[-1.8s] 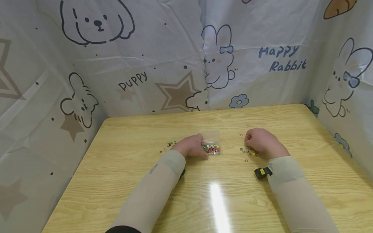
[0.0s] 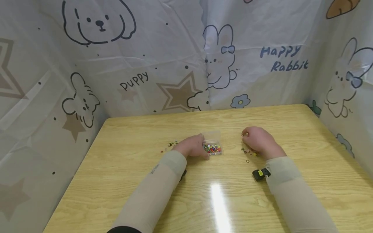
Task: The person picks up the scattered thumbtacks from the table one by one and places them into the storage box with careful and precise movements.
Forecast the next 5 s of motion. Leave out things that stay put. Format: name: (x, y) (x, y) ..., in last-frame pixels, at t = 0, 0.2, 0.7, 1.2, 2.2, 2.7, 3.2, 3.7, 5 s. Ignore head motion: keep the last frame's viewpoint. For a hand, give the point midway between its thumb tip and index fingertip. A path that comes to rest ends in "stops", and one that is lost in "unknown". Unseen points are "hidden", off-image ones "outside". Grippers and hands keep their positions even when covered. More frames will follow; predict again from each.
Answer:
small pale thumbtack: hidden hidden hidden hidden hidden (248, 137) (244, 139) (219, 148) hidden
right hand: (237, 134) (237, 135) (235, 139) (233, 141) (237, 130) (242, 136) (239, 138) (214, 146) (249, 135)

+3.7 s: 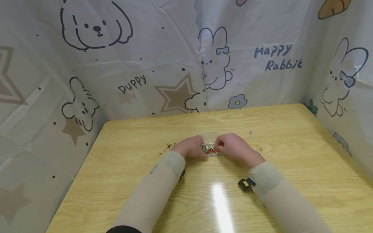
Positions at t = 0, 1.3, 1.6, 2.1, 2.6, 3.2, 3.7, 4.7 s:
small colored thumbtack: hidden hidden (251, 138) (248, 140) (219, 144) (216, 149) hidden hidden
right hand: (212, 147) (246, 135) (244, 137) (243, 139) (215, 143) (212, 146) (240, 130) (241, 140)

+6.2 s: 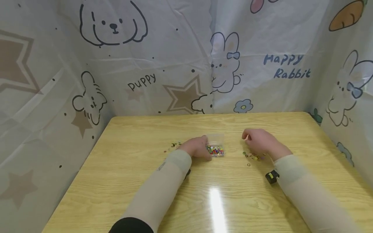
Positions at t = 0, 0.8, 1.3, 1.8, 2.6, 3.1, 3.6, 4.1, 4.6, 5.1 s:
lilac thumbtack: hidden (255, 134) (253, 135) (237, 141) hidden hidden hidden hidden hidden hidden
green thumbtack: (244, 153) (244, 153) (244, 153) (244, 153) (244, 153) (244, 153) (242, 149) (234, 148) (219, 150) hidden
right hand: (238, 139) (249, 132) (246, 136) (231, 141) (229, 145) (240, 150) (239, 148) (230, 146) (217, 147) (223, 144)

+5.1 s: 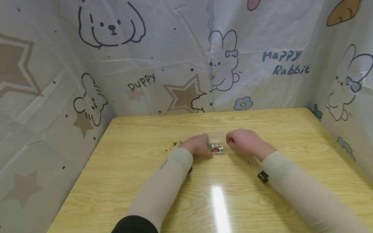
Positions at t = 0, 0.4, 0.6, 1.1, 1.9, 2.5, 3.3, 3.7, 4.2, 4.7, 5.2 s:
dark-rimmed thumbtack: (247, 153) (247, 153) (247, 152) (237, 147) (220, 148) hidden hidden hidden hidden hidden hidden
pink thumbtack: hidden hidden hidden hidden hidden hidden (251, 148) (237, 145) (221, 147) hidden hidden
right hand: (224, 142) (241, 146) (243, 149) (234, 146) (216, 146) (236, 140) (247, 145) (232, 145) (217, 146) (216, 145) (238, 145)

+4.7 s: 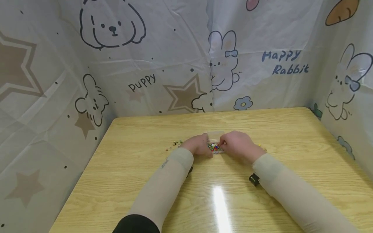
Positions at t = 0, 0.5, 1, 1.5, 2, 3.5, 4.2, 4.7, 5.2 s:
black-rimmed thumbtack: (249, 160) (249, 160) (249, 159) (240, 153) (223, 148) hidden hidden hidden hidden
white thumbtack: (251, 151) (251, 151) (251, 151) (251, 151) (251, 151) (251, 151) (248, 149) (236, 147) (222, 147)
right hand: (216, 145) (238, 144) (246, 158) (236, 152) (218, 145) (246, 149) (243, 147) (232, 146) (216, 146)

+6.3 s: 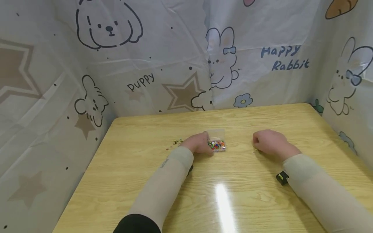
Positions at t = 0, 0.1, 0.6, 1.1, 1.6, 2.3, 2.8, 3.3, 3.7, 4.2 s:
dark metallic thumbtack: (255, 147) (254, 146) (234, 145) (222, 145) (221, 145) hidden hidden hidden hidden hidden
yellow thumbtack: hidden hidden hidden hidden hidden hidden (252, 151) (237, 147) (222, 145) hidden
right hand: (251, 143) (249, 143) (229, 144) (217, 145) (217, 145) (237, 141) (248, 150) (233, 146) (218, 145) (225, 141)

